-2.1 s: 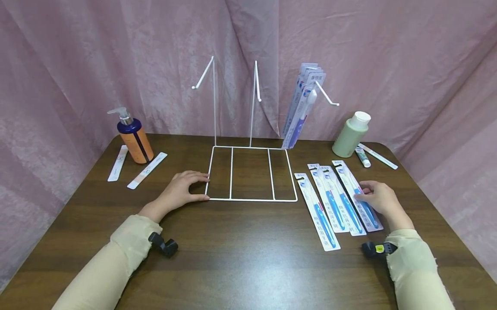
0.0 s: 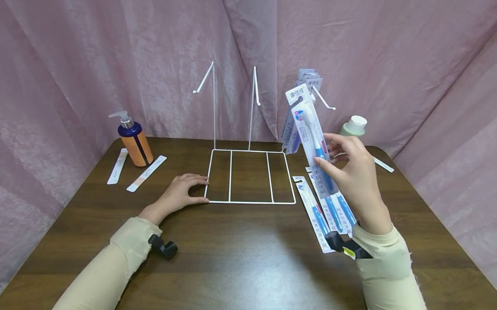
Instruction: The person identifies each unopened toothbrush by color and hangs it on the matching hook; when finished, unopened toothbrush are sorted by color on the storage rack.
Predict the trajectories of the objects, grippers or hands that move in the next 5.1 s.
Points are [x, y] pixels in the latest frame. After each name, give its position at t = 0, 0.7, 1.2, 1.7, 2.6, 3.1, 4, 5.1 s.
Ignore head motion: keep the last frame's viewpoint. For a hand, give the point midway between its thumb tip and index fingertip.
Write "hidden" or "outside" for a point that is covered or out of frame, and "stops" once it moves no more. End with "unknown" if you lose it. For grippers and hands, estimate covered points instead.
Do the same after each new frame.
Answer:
packaged blue toothbrush: [312, 141] [275, 139] [264, 131] [257, 120] [254, 109] [251, 103] stops
right hand: [316, 148] [280, 145] [267, 138] [260, 127] [254, 114] [256, 115] [278, 138] [326, 175]

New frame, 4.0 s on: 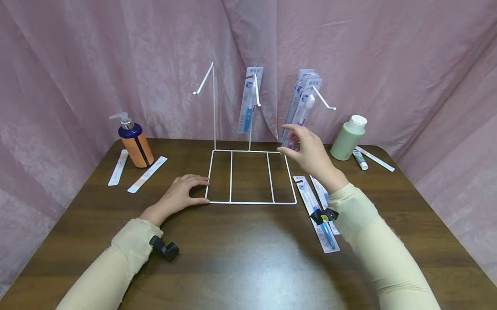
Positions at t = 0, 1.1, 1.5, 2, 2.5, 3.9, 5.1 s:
packaged blue toothbrush: [343, 204] [343, 204] [343, 204] [342, 203] [343, 203] [353, 190] [364, 141]
right hand: [278, 138] [326, 175] [333, 186] [335, 193] [336, 194] [348, 179] [363, 137]

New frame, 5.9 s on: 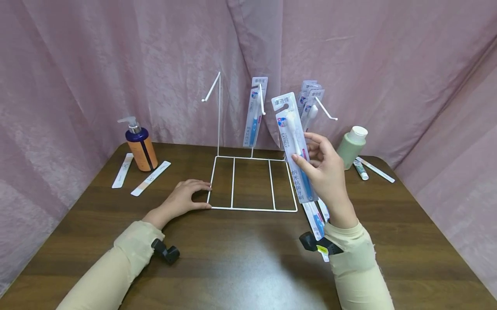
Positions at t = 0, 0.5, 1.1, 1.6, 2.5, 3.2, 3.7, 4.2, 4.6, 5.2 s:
packaged blue toothbrush: [296, 148] [277, 149] [266, 141] [262, 132] [260, 121] [255, 117] stops
right hand: [297, 146] [278, 145] [269, 141] [264, 131] [260, 120] [266, 123] [279, 135] [297, 154] [309, 166] [321, 183]

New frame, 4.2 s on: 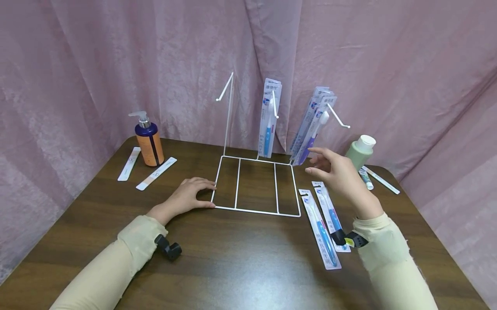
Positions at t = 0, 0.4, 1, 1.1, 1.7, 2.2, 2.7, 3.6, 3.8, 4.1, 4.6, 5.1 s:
packaged blue toothbrush: [330, 215] [330, 215] [330, 215] [330, 215] [334, 215] [334, 215] [335, 215] [360, 174] [368, 165] [370, 155] [312, 156] [289, 156]
right hand: [305, 159] [317, 171] [327, 189] [328, 191] [326, 204] [327, 207] [328, 206] [358, 169] [366, 161] [364, 153] [307, 155] [285, 153]

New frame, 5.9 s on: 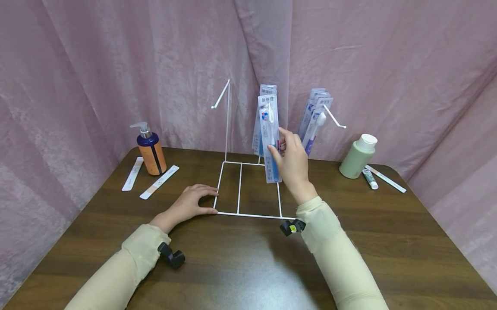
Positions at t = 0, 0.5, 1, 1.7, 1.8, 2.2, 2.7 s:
packaged blue toothbrush: [270, 139] [269, 132] [261, 126] stops
right hand: [272, 137] [269, 130] [270, 130] [282, 137] [284, 141] [299, 165] [311, 195]

